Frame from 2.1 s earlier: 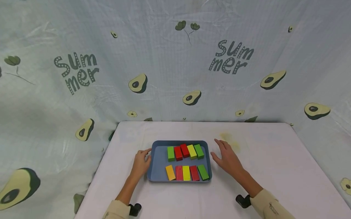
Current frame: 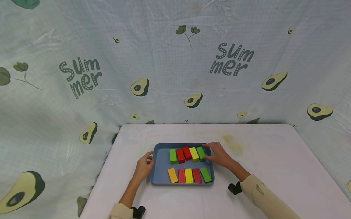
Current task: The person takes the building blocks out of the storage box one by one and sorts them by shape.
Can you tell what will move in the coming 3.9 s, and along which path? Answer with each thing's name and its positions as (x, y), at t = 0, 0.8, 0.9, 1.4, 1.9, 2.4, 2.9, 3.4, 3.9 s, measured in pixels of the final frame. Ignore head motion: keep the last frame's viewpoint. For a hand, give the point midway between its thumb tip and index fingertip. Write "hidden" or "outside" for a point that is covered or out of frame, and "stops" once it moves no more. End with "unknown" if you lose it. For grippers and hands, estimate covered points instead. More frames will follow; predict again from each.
green rectangular block: (201, 153) (202, 153) (202, 153) (201, 154) (200, 155) (199, 156) (200, 152) (205, 150) (212, 149)
right hand: (200, 152) (200, 153) (200, 153) (198, 154) (198, 155) (197, 156) (199, 152) (203, 150) (210, 148)

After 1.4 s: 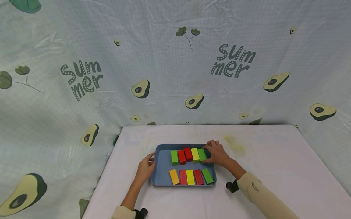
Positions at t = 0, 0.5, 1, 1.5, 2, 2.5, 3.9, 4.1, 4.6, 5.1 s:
green rectangular block: (202, 155) (201, 156) (201, 157) (201, 154) (207, 151) (214, 151) (222, 156) stops
right hand: (200, 155) (199, 157) (199, 157) (200, 153) (204, 151) (212, 150) (221, 156) (221, 156) (221, 150) (213, 147)

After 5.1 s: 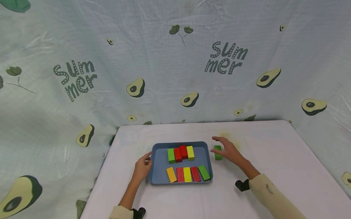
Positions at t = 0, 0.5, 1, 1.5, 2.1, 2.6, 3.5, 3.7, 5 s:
yellow rectangular block: (190, 153) (190, 153) (190, 153) (190, 153) (190, 153) (191, 153) (190, 153) (190, 153) (199, 145)
right hand: (209, 144) (202, 145) (196, 148) (193, 150) (190, 150) (190, 152) (189, 154) (189, 153) (196, 145)

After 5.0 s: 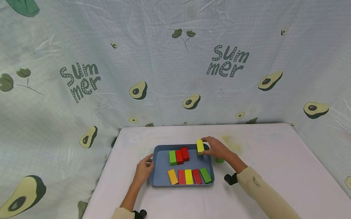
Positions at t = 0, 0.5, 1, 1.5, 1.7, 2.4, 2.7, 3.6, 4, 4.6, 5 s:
yellow rectangular block: (200, 147) (203, 146) (208, 147) (212, 146) (213, 146) (220, 146) (223, 147) (228, 150) stops
right hand: (198, 147) (201, 146) (206, 146) (211, 145) (212, 146) (218, 146) (221, 146) (226, 149) stops

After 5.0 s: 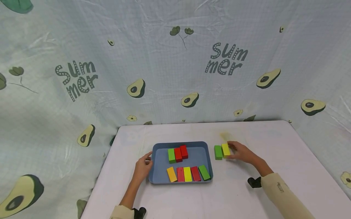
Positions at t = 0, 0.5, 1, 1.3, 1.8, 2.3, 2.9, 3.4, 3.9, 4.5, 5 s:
right hand: (224, 149) (219, 143) (207, 144) (200, 145) (194, 148) (189, 150) (185, 151) (184, 152) stops

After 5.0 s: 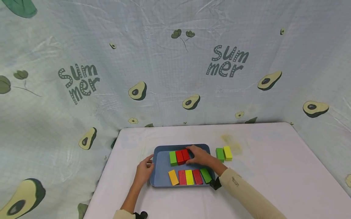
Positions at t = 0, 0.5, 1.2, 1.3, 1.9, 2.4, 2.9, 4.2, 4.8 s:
red rectangular block: (186, 156) (188, 156) (192, 154) (193, 154) (197, 152) (199, 148) (205, 145) (214, 142) (224, 139)
right hand: (184, 155) (185, 155) (189, 153) (190, 153) (194, 151) (198, 147) (202, 145) (213, 142) (222, 139)

